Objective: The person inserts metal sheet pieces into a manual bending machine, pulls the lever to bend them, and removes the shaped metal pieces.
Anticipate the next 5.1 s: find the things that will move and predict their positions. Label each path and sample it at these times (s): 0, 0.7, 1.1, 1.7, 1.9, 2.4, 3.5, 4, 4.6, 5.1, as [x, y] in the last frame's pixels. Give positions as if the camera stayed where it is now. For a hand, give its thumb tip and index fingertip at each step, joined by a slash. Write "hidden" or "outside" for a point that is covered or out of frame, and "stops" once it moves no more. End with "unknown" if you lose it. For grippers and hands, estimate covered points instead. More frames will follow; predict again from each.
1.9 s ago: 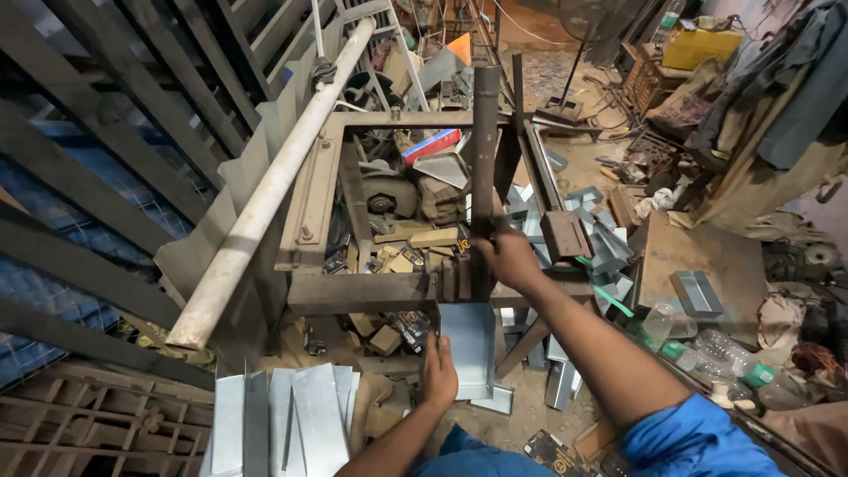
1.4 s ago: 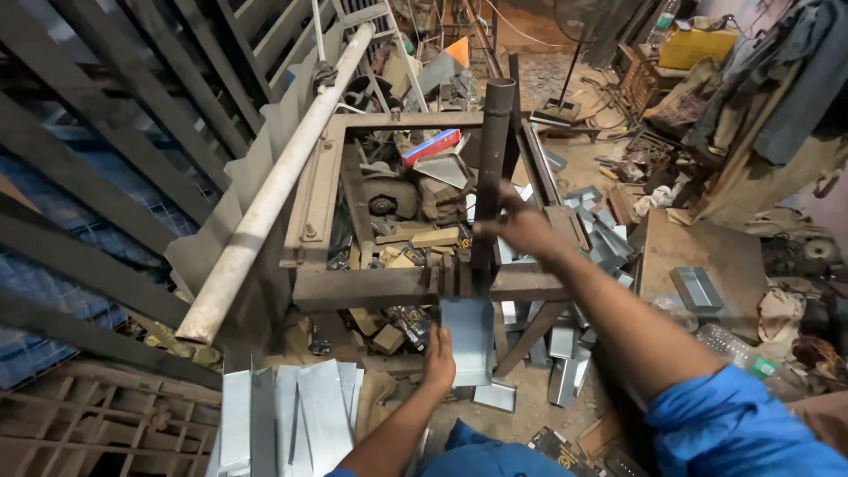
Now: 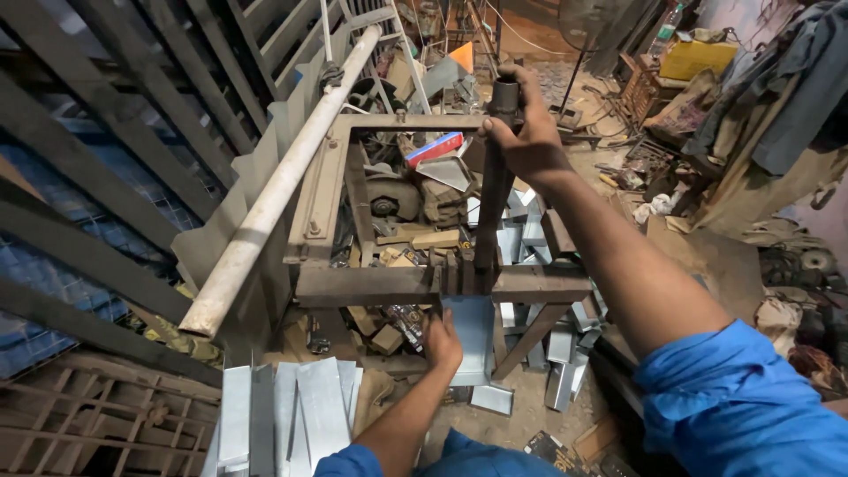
rusty steel pipe lever: [496, 175] [493, 178] [498, 188] [503, 202] [508, 201] [517, 319] [492, 308] [489, 311] [490, 310] [498, 308]
galvanized sheet metal tray: [469, 339] [468, 339] [468, 339] [472, 356] [472, 356] [472, 356] [469, 337] [467, 334] [463, 334] [461, 329]
left hand: [448, 312]/[444, 314] [449, 309]/[443, 311] [447, 310]/[444, 313] [483, 142]/[474, 159] [549, 94]/[555, 105] [563, 345]/[565, 338] [450, 299]/[442, 319] [445, 296]/[440, 317] [444, 293]/[438, 311] [463, 275]/[457, 270]
right hand: [488, 123]/[501, 70] [488, 122]/[502, 72] [493, 135]/[515, 81] [503, 154]/[500, 140] [502, 166]/[500, 171] [519, 338]/[520, 318] [510, 321]/[513, 339] [516, 343]/[516, 359] [519, 341]/[518, 354] [523, 339]/[520, 352]

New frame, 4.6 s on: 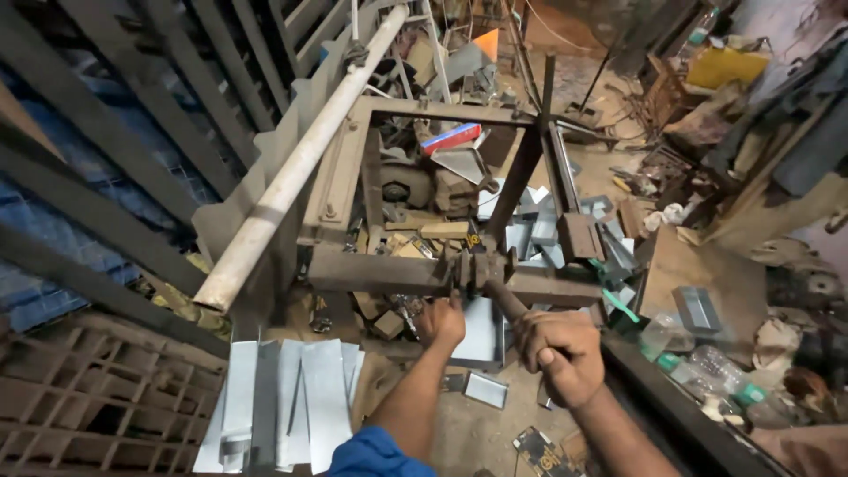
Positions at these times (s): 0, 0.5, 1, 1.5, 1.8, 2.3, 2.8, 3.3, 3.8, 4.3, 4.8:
rusty steel pipe lever: [518, 314] [524, 311] [533, 315] [526, 322] [534, 276] [550, 233] [543, 218] [544, 206] [543, 199] [549, 212] [528, 346]
galvanized sheet metal tray: [477, 331] [484, 330] [484, 330] [484, 330] [485, 340] [498, 334] [506, 332] [507, 329] [507, 325] [504, 365] [608, 345]
left hand: [459, 289]/[452, 306] [486, 275]/[479, 268] [582, 356]/[600, 340] [594, 375]/[584, 370] [603, 279]/[590, 281] [621, 185]/[616, 191] [612, 133]/[602, 129] [610, 105]/[601, 119] [607, 95]/[604, 115] [619, 127]/[607, 128] [571, 442]/[570, 411]
right hand: [547, 349]/[541, 361] [550, 347]/[542, 357] [550, 345]/[544, 340] [504, 393]/[520, 354] [471, 390]/[467, 359] [484, 365]/[476, 356] [492, 362]/[487, 355] [492, 368]/[486, 356] [492, 371]/[484, 350] [498, 413]/[509, 378] [591, 424]/[593, 407]

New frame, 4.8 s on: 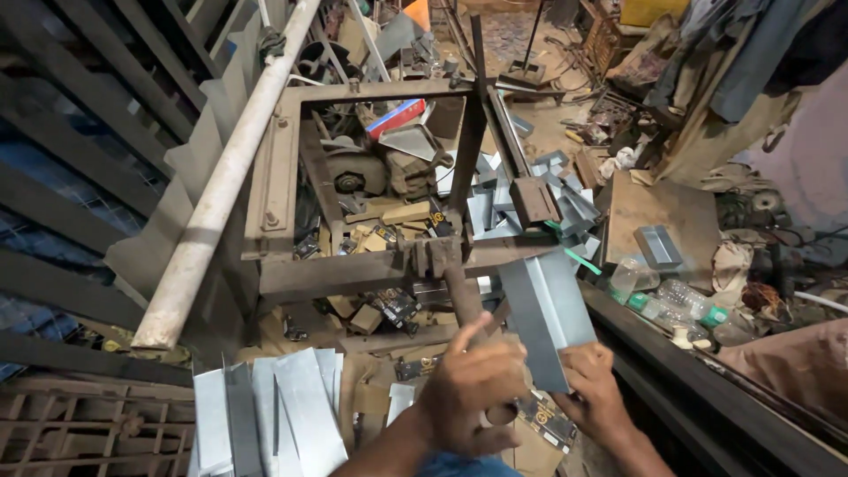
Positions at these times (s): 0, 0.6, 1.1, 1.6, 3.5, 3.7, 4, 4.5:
rusty steel pipe lever: [474, 331] [478, 349] [478, 349] [478, 349] [478, 349] [478, 349] [478, 349] [468, 342]
galvanized sheet metal tray: [549, 318] [504, 305] [500, 307] [497, 301] [615, 253] hidden hidden hidden
left hand: [521, 427]/[518, 393] [446, 303]/[443, 285] [432, 310]/[432, 293] [431, 311]/[435, 299] unknown
right hand: [551, 391]/[550, 374] [544, 357]/[533, 354] [575, 328]/[605, 287] [569, 337]/[590, 289] [641, 288]/[652, 255] [621, 278]/[641, 244] [597, 337]/[609, 307] [486, 418]/[462, 354]

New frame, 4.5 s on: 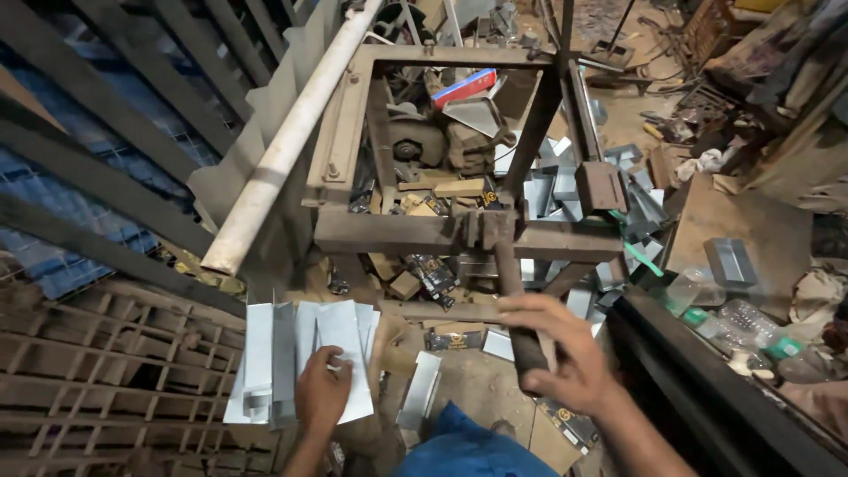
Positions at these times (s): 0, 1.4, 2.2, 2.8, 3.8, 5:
rusty steel pipe lever: [517, 307] [493, 293] [491, 295] [490, 287] [497, 289] [529, 235]
flanged galvanized metal sheet: [343, 360] [343, 360] [343, 360] [343, 360] [334, 354] [410, 352]
left hand: [349, 364]/[339, 353] [280, 374]/[247, 382] [288, 372]/[247, 352] [368, 360]/[322, 343] [367, 371]/[322, 342] [391, 341]/[399, 319]
right hand: [526, 382]/[509, 319] [517, 362]/[490, 339] [513, 358]/[488, 339] [511, 355]/[487, 341] [517, 350]/[489, 342] [512, 237]/[517, 217]

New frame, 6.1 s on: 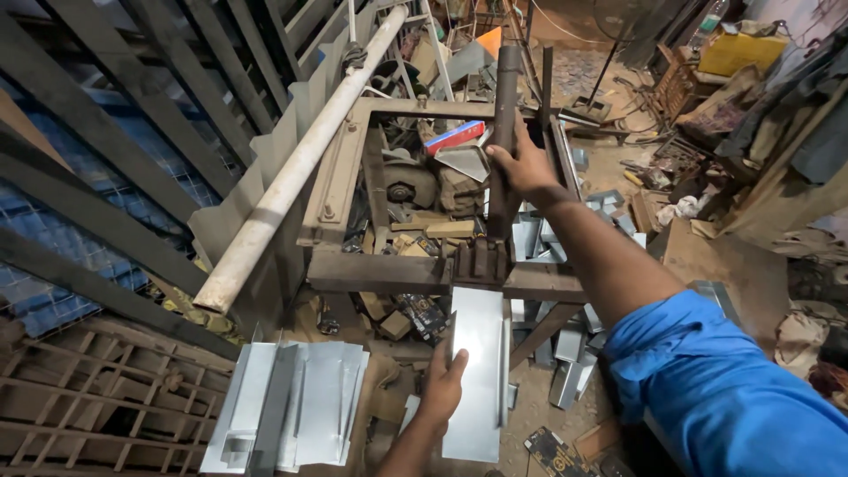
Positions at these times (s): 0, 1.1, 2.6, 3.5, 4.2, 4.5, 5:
rusty steel pipe lever: [502, 146] [500, 146] [508, 165] [510, 174] [513, 200] [515, 276] [515, 337]
flanged galvanized metal sheet: [476, 372] [479, 370] [470, 335] [471, 338] [466, 369] stops
left hand: [465, 350]/[453, 338] [463, 346]/[457, 335] [453, 324]/[447, 320] [454, 323]/[450, 317] [537, 101]/[550, 110] [549, 274]/[560, 245] [528, 388]/[559, 362]
right hand: [491, 151]/[518, 108] [489, 155]/[512, 113] [492, 195]/[516, 146] [518, 67]/[517, 78] [532, 111]/[518, 126] [522, 255]/[532, 232] [506, 373]/[521, 330]

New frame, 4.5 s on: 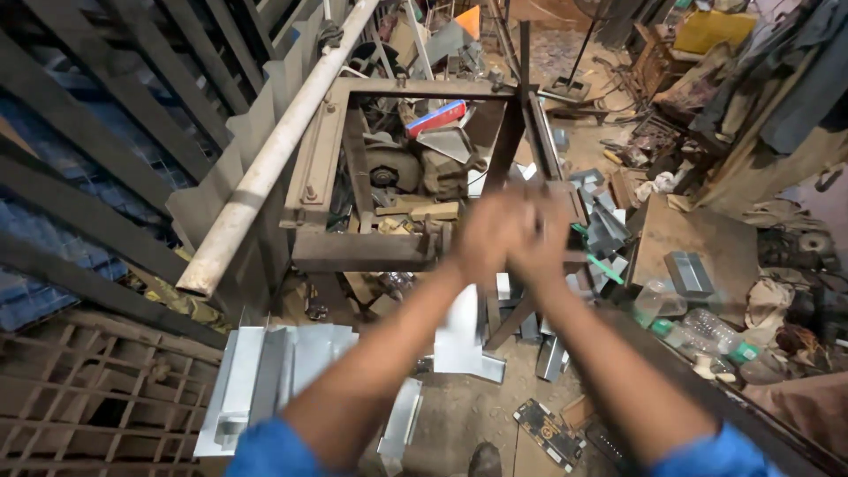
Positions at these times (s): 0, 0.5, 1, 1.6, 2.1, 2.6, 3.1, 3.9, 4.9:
rusty steel pipe lever: [504, 236] [507, 291] [501, 253] [507, 204] [503, 182] [503, 180] [503, 168] [497, 293] [498, 320]
flanged galvanized metal sheet: [460, 325] [460, 325] [467, 324] [474, 307] [474, 297] [475, 298] [479, 294] [533, 381] [429, 330]
left hand: [535, 230]/[544, 202] [519, 331]/[547, 307] [550, 258]/[549, 251] [559, 141]/[558, 172] [552, 75]/[555, 105] [547, 71]/[549, 103] [537, 49]/[540, 88] [537, 329]/[533, 320] [407, 298]/[426, 307]
right hand: [510, 216]/[518, 194] [498, 327]/[512, 286] [439, 380]/[443, 341] [468, 350]/[456, 319] [466, 334]/[454, 311] [464, 342]/[461, 329] [463, 338]/[464, 335] [552, 385]/[552, 380] [517, 284]/[516, 232]

